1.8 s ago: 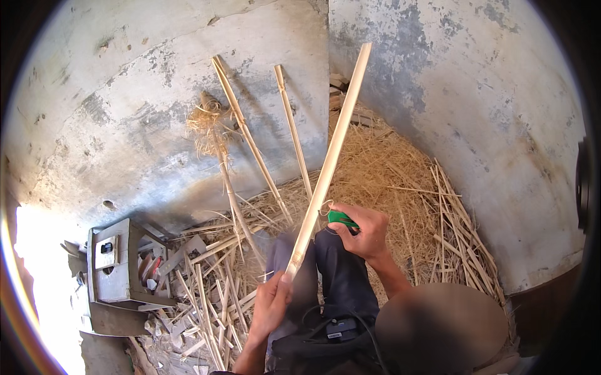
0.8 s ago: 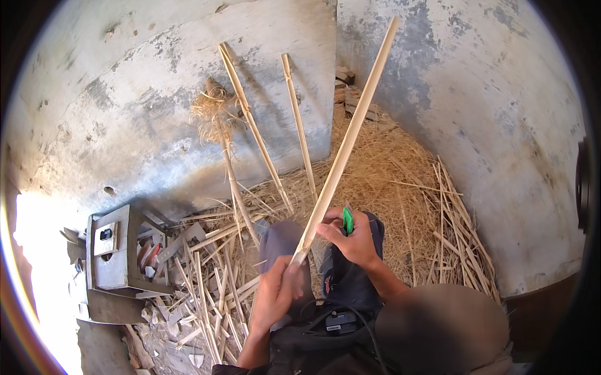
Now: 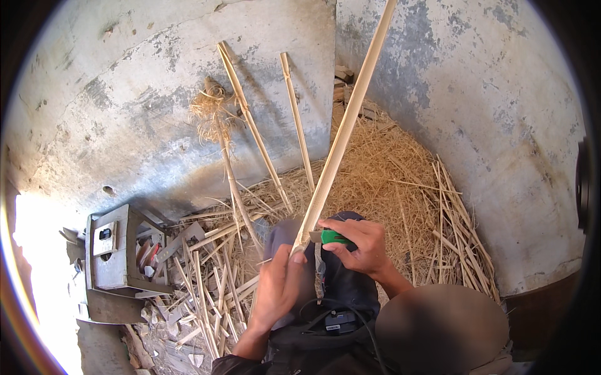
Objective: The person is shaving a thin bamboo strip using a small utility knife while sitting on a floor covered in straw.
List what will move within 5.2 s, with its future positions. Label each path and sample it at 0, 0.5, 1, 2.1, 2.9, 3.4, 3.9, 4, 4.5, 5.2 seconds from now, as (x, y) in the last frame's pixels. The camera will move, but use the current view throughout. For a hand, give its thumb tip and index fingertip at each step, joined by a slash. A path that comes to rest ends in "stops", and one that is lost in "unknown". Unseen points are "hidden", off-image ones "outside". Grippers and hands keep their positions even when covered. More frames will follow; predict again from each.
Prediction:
long split bamboo strip: (343, 136) (334, 136) (321, 143) (335, 138) (328, 143) (327, 180) (324, 135) (331, 137) (341, 139) (331, 139)
green utility knife: (332, 237) (328, 238) (382, 180) (331, 243) (332, 225) (401, 157) (332, 232) (328, 236) (326, 243) (324, 242)
left hand: (298, 253)/(300, 262) (294, 254)/(297, 266) (287, 271)/(295, 279) (294, 254)/(303, 269) (286, 259)/(293, 277) (283, 278)/(289, 292) (289, 256)/(296, 264) (292, 254)/(298, 264) stops
right hand: (320, 248)/(323, 221) (319, 244)/(325, 217) (376, 178)/(378, 169) (319, 252)/(327, 231) (320, 232)/(328, 216) (395, 159)/(391, 159) (322, 240)/(325, 220) (318, 245)/(321, 224) (316, 252)/(319, 230) (314, 249)/(319, 228)

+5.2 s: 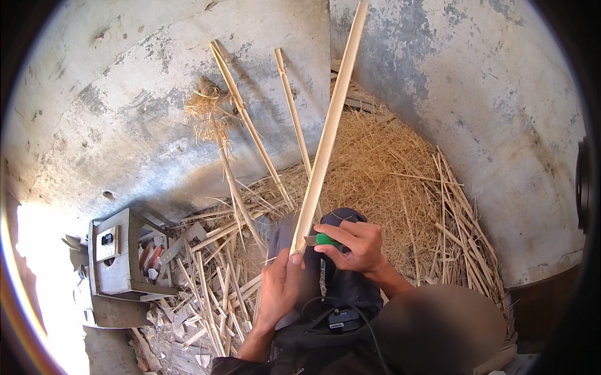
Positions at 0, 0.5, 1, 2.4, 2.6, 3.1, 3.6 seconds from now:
long split bamboo strip: (330, 134) (330, 136) (339, 159) (339, 139) (341, 140) (366, 166) (324, 136)
green utility knife: (325, 240) (324, 239) (349, 203) (327, 235) (329, 235) (379, 179) (335, 234)
left hand: (296, 256)/(299, 265) (293, 256)/(296, 267) (297, 274)/(300, 282) (297, 259)/(301, 269) (298, 260)/(299, 268) (301, 278)/(297, 279) (298, 258)/(289, 268)
right hand: (315, 248)/(320, 226) (314, 247)/(319, 226) (339, 205)/(344, 192) (318, 245)/(320, 224) (319, 243)/(322, 223) (362, 179)/(366, 174) (326, 240)/(331, 227)

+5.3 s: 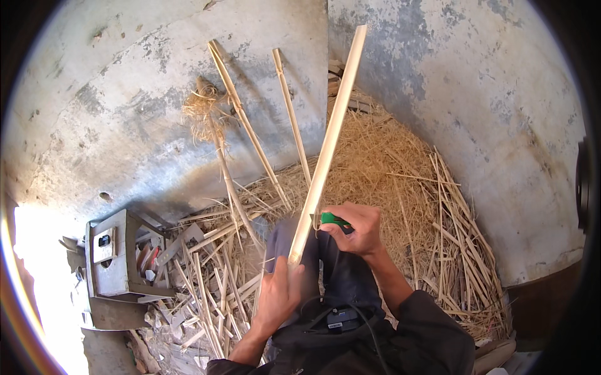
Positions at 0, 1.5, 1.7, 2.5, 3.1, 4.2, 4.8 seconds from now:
long split bamboo strip: (329, 150) (332, 178) (326, 184) (314, 156) (338, 128) (323, 140) (325, 162)
green utility knife: (331, 219) (368, 154) (370, 135) (345, 187) (325, 235) (324, 226) (340, 199)
left hand: (300, 268)/(286, 256) (295, 290)/(285, 292) (292, 296)/(281, 297) (291, 274)/(286, 270) (302, 256)/(292, 251) (296, 260)/(289, 265) (295, 275)/(289, 274)
right hand: (319, 226)/(326, 212) (352, 154)/(354, 148) (362, 132)/(360, 130) (342, 192)/(337, 189) (317, 242)/(321, 223) (315, 235)/(320, 219) (328, 204)/(333, 192)

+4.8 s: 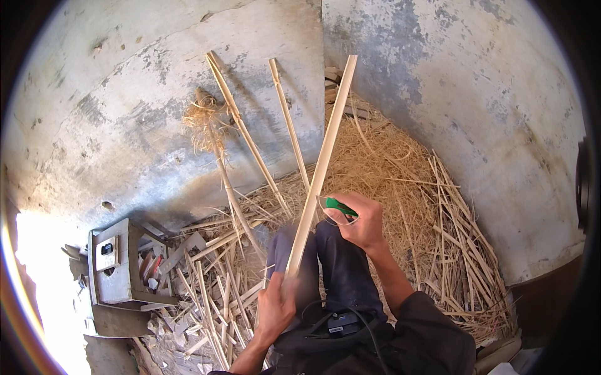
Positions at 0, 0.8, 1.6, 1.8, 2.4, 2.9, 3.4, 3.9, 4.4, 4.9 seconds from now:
long split bamboo strip: (321, 169) (314, 185) (285, 192) (299, 191) (316, 209) (306, 199) (277, 222) (301, 211) (308, 201) (316, 197)
green utility knife: (337, 205) (342, 181) (379, 154) (371, 168) (363, 183) (376, 191) (448, 165) (362, 200) (321, 236) (344, 223)
left hand: (294, 281)/(289, 280) (288, 293)/(281, 292) (263, 299)/(260, 302) (266, 298)/(261, 304) (271, 291)/(262, 277) (285, 238)/(290, 248) (261, 257)/(266, 271) (281, 254)/(287, 272) (287, 250)/(294, 270) (294, 245)/(303, 262)
right hand: (325, 210)/(330, 198) (330, 180)/(336, 171) (378, 133)/(366, 137) (373, 147)/(355, 148) (336, 185)/(332, 185) (351, 188)/(341, 189) (437, 153)/(432, 149) (352, 202)/(356, 186) (313, 247)/(314, 222) (321, 228)/(316, 213)

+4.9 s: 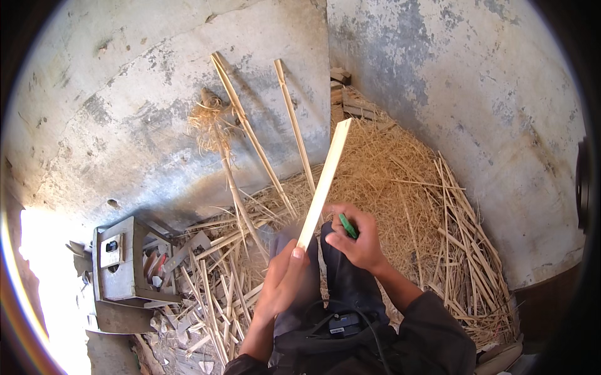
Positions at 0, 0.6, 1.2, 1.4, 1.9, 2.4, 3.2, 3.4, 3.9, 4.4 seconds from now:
long split bamboo strip: (319, 199) (340, 195) (345, 170) (352, 164) (344, 156) (346, 158) (345, 192) (337, 200) (347, 234) (318, 204)
green utility knife: (347, 225) (375, 191) (352, 215) (332, 242) (329, 242) (334, 241) (366, 201) (363, 194) (402, 141) (371, 185)
left hand: (297, 247)/(305, 263) (302, 263)/(307, 249) (300, 258)/(300, 249) (305, 257)/(307, 247) (302, 253)/(310, 246) (305, 255)/(313, 249) (304, 273)/(310, 271) (300, 280)/(306, 278) (296, 304)/(302, 302) (287, 273)/(289, 268)
right hand: (324, 230)/(319, 215) (342, 191)/(333, 186) (351, 222)/(344, 204) (320, 250)/(328, 232) (317, 250)/(325, 232) (320, 248)/(329, 230) (348, 207)/(355, 197) (354, 196)/(360, 186) (393, 136)/(393, 136) (356, 185)/(349, 184)

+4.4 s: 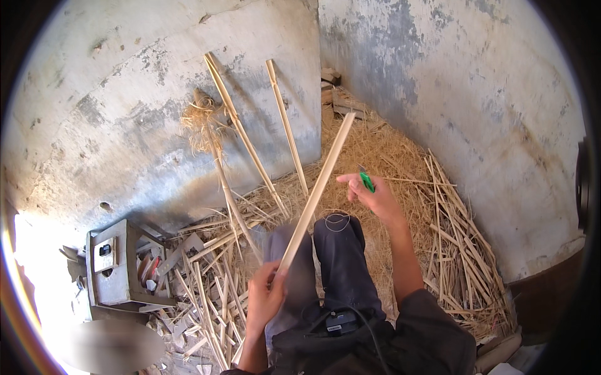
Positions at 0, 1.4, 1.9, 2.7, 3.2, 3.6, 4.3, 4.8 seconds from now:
long split bamboo strip: (314, 201) (308, 181) (347, 178) (350, 143) (360, 138) (354, 140) (352, 144) (349, 159)
green utility knife: (366, 181) (416, 169) (362, 201) (327, 242) (325, 246) (326, 244) (327, 239) (346, 210)
left hand: (284, 270)/(286, 265) (282, 257)/(279, 241) (305, 253)/(289, 224) (293, 257)/(306, 265) (299, 258)/(304, 265) (300, 259)/(299, 265) (297, 262)/(292, 264) (292, 272)/(288, 274)
right hand: (352, 181)/(344, 180) (404, 162)/(410, 157) (337, 199)/(329, 196) (318, 251)/(323, 233) (315, 256)/(319, 235) (314, 253)/(321, 232) (315, 247)/(323, 227) (335, 212)/(342, 199)

